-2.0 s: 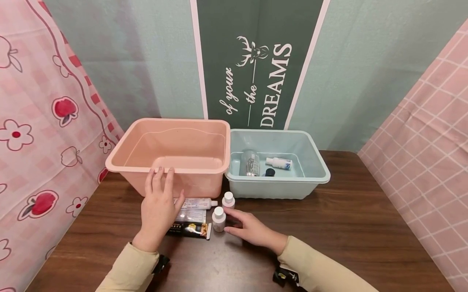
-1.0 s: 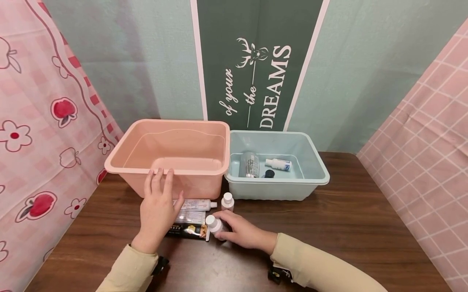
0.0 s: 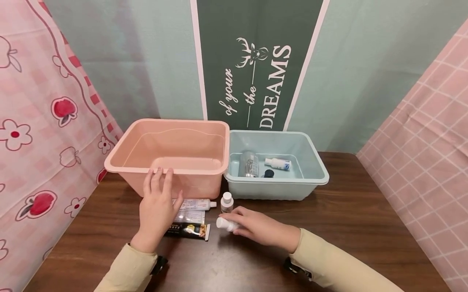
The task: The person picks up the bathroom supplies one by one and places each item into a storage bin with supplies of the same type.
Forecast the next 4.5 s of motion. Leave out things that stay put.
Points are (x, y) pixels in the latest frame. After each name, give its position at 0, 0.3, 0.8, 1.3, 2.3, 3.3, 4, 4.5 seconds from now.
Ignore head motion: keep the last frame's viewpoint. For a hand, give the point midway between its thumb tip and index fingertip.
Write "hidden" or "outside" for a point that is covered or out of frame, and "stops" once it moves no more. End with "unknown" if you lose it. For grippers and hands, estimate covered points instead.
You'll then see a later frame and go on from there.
small white bottle: (228, 225) (237, 219) (248, 213) (254, 209) (264, 208) (265, 203) (268, 199) (271, 198)
right hand: (231, 227) (240, 222) (252, 215) (259, 211) (269, 211) (270, 206) (274, 202) (277, 201)

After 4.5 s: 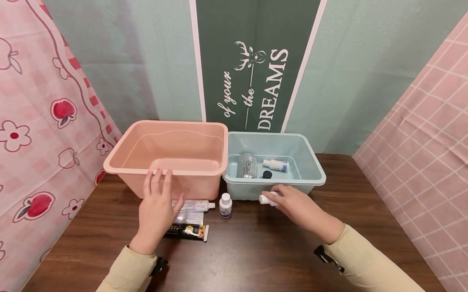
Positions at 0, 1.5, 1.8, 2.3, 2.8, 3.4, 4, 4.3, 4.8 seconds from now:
small white bottle: (270, 199) (280, 195) (282, 194) (287, 189) (289, 180) (288, 170) (285, 161) (283, 158) (284, 157)
right hand: (275, 202) (286, 197) (289, 197) (294, 193) (296, 184) (295, 174) (292, 164) (291, 161) (291, 159)

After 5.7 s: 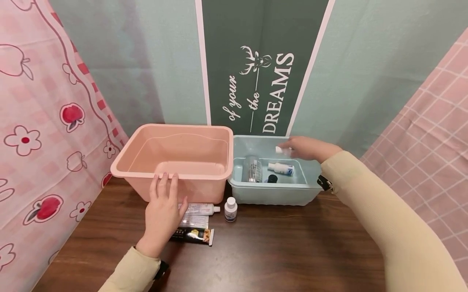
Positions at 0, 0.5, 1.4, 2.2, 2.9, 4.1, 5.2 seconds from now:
small white bottle: (284, 150) (284, 145) (281, 157) (280, 166) hidden hidden hidden
right hand: (291, 151) (291, 145) (286, 156) (287, 168) (287, 155) (296, 172) (307, 183)

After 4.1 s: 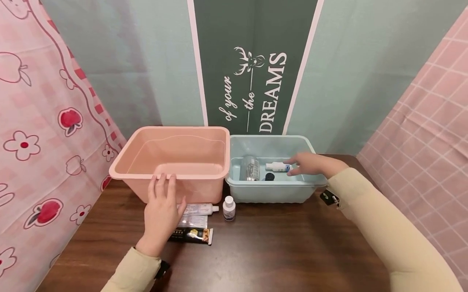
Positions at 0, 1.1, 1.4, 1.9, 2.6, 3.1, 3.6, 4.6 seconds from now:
right hand: (292, 170) (302, 179) (303, 186) (300, 195) (297, 203) (282, 210) (267, 210) (246, 208)

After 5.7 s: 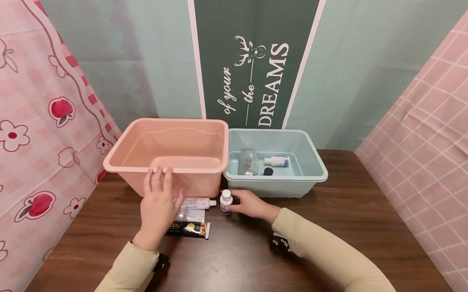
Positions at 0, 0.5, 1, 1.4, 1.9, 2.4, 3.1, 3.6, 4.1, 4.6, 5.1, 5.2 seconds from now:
small white bottle with dark label: (226, 203) (226, 205) (226, 207) (224, 209) (222, 210) (223, 211) (232, 212) (235, 212) (236, 212) (243, 211) (252, 209) (255, 209)
right hand: (227, 204) (228, 205) (227, 209) (224, 212) (222, 214) (224, 214) (234, 215) (238, 214) (240, 214) (247, 213) (257, 212) (260, 212)

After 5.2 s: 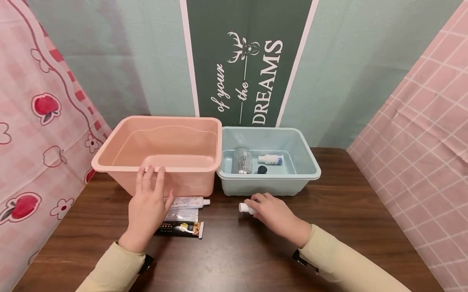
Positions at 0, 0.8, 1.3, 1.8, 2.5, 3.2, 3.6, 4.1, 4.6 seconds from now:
small white bottle with dark label: (249, 208) (264, 205) (268, 203) (271, 202) (279, 202) (284, 198) (284, 200) (289, 196) (290, 192)
right hand: (254, 211) (271, 208) (275, 205) (278, 204) (285, 204) (290, 201) (291, 201) (296, 199) (297, 196)

